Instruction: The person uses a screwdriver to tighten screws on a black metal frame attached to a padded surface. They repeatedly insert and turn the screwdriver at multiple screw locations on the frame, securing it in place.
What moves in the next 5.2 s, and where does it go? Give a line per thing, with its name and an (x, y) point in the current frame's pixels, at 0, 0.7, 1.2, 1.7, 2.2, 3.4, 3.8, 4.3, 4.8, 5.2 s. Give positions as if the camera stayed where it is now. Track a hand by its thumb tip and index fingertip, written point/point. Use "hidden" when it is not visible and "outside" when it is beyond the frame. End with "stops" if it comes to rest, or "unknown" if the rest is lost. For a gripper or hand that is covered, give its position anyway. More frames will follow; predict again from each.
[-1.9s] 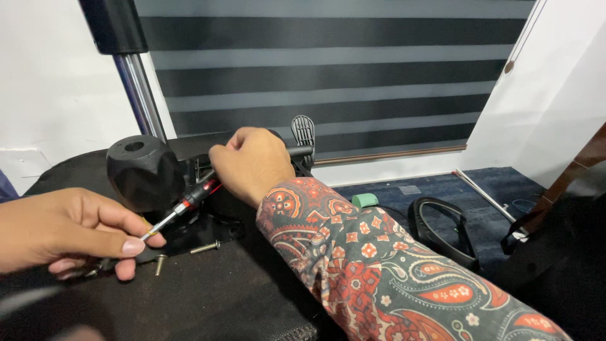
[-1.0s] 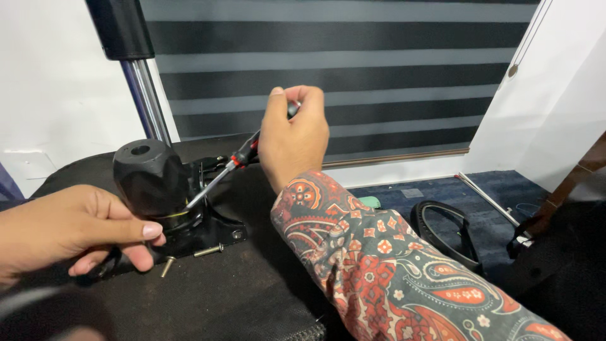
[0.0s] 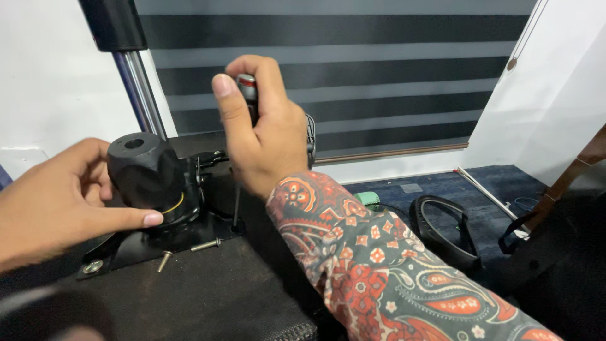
red and black screwdriver: (246, 133) (230, 128) (241, 123) (243, 120) (239, 121) (265, 137) (261, 133) (253, 127) (216, 114) (215, 115)
long silver screw: (205, 245) (214, 241) hidden hidden hidden (238, 221) (233, 217) (237, 219) stops
left hand: (147, 221)/(123, 178) (213, 250)/(218, 231) (211, 250)/(218, 240) (225, 223)/(219, 213) (229, 220)/(227, 210) (236, 226)/(233, 216) (231, 225)/(221, 206) (233, 227)/(230, 209) stops
right hand: (220, 77)/(233, 78) (203, 89)/(208, 92) (215, 87)/(217, 89) (215, 87)/(218, 90) (207, 91)/(213, 95) (271, 70)/(265, 70) (284, 67)/(272, 67) (251, 52)/(245, 51) (209, 41)/(185, 48) (204, 45)/(180, 51)

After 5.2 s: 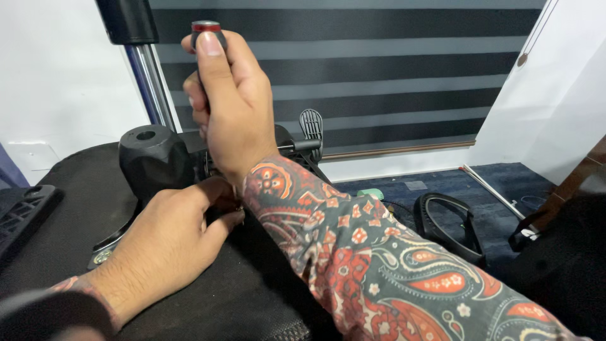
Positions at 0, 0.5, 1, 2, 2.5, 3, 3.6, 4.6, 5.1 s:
red and black screwdriver: (218, 109) (227, 100) (221, 106) (221, 115) (220, 113) (219, 109) (214, 107) (225, 110) (204, 112)
left hand: (234, 220)/(232, 204) (244, 215)/(247, 202) (229, 218)/(240, 203) (238, 211)/(237, 208) (236, 209)/(238, 202) (241, 203)/(238, 192) (241, 205)/(238, 197) (235, 204)/(234, 206) (245, 190)/(243, 183)
right hand: (206, 37)/(183, 44) (189, 51)/(197, 52) (177, 77)/(216, 61) (183, 101)/(199, 79) (185, 106)/(187, 109) (190, 101)/(195, 112) (187, 97)/(202, 118) (186, 109)/(193, 114) (177, 120)/(192, 115)

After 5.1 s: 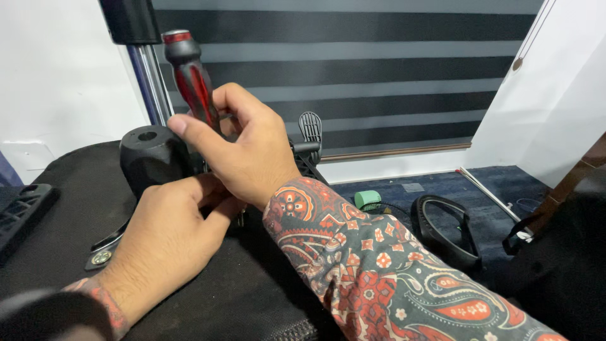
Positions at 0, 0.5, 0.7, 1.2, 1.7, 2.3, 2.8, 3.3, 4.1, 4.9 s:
red and black screwdriver: (206, 116) (211, 114) (219, 116) (221, 115) (234, 114) (238, 113) (241, 112) (238, 112) (218, 113) (223, 113)
left hand: (246, 194)/(243, 187) (242, 208)/(236, 196) (240, 220)/(236, 204) (234, 224)/(232, 202) (236, 224)/(233, 207) (241, 221)/(244, 198) (242, 223)/(235, 201) (249, 219)/(232, 196) (247, 220)/(239, 200) (239, 204)/(239, 191)
right hand: (179, 123)/(194, 119) (182, 113)/(206, 115) (179, 118)/(220, 122) (191, 112)/(207, 116) (206, 101)/(218, 110) (209, 99)/(221, 106) (214, 94)/(223, 103) (213, 96)/(218, 105) (202, 120)/(217, 97) (200, 105)/(207, 119)

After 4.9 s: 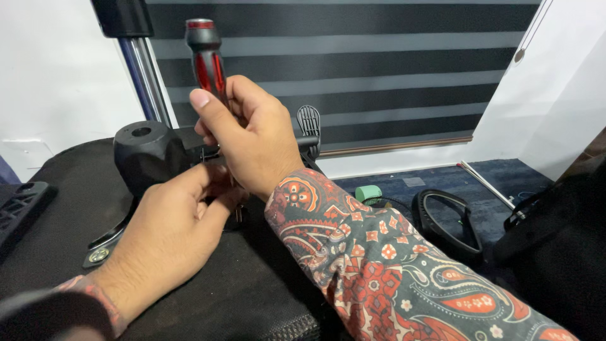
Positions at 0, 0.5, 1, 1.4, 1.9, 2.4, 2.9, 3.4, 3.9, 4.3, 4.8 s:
left hand: (237, 196)/(236, 183) (203, 159)/(197, 136) (219, 139)/(225, 142) (208, 145)/(208, 138) (218, 146)/(219, 135) (215, 143)/(203, 123) (216, 150)/(212, 122) (225, 129)/(237, 102) (218, 147)/(217, 123) (208, 140)/(202, 124) (213, 143)/(217, 120)
right hand: (194, 94)/(201, 109) (218, 86)/(209, 108) (221, 87)/(207, 100) (191, 94)/(214, 71) (217, 86)/(232, 59) (198, 96)/(223, 69) (218, 91)/(227, 64) (193, 104)/(214, 72) (202, 101)/(214, 74) (195, 108)/(215, 77) (196, 110)/(211, 83)

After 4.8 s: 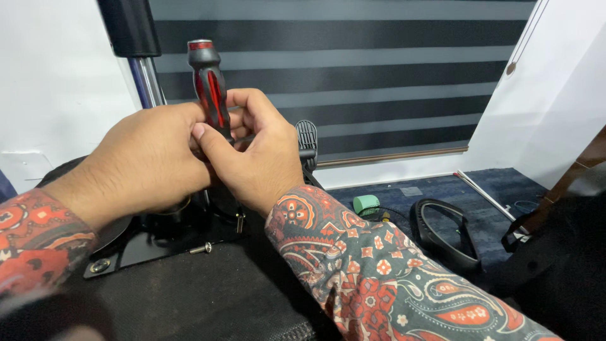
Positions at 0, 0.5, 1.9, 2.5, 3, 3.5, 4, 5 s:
red and black screwdriver: (219, 123) (216, 123) (274, 112) (176, 113) (54, 154) (45, 167) (74, 164) (88, 167)
left hand: (215, 160)/(219, 138) (203, 155)/(202, 149) (231, 253)/(223, 228) (97, 184)/(101, 186) (5, 114)/(70, 132) outside/(67, 126) outside/(106, 137) (21, 134)/(93, 156)
right hand: (199, 129)/(214, 103) (195, 129)/(210, 106) (273, 87)/(269, 95) (154, 109)/(164, 98) (12, 163)/(68, 137) (8, 178)/(50, 144) (37, 174)/(75, 137) (52, 175)/(78, 142)

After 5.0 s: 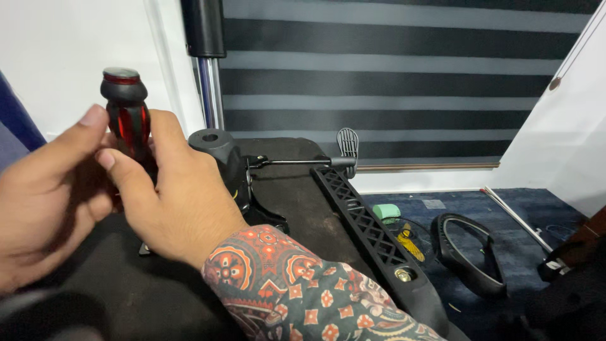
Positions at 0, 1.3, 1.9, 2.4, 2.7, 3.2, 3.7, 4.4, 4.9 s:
red and black screwdriver: (137, 152) (132, 150) (126, 98) (105, 108) (109, 93) (124, 90) (120, 112) (114, 139) (121, 157)
left hand: (83, 116)/(141, 141) (113, 140)/(135, 145) (137, 169)/(138, 134) (68, 79)/(97, 91) (85, 62)/(122, 87) (76, 81)/(102, 76) (120, 211)/(140, 191) (141, 211)/(148, 208) (150, 221)/(157, 220)
right hand: (108, 158)/(132, 128) (121, 153)/(135, 129) (89, 52)/(97, 71) (59, 70)/(53, 94) (76, 51)/(69, 97) (84, 53)/(73, 95) (100, 61)/(79, 96) (105, 57)/(84, 86) (106, 50)/(80, 83)

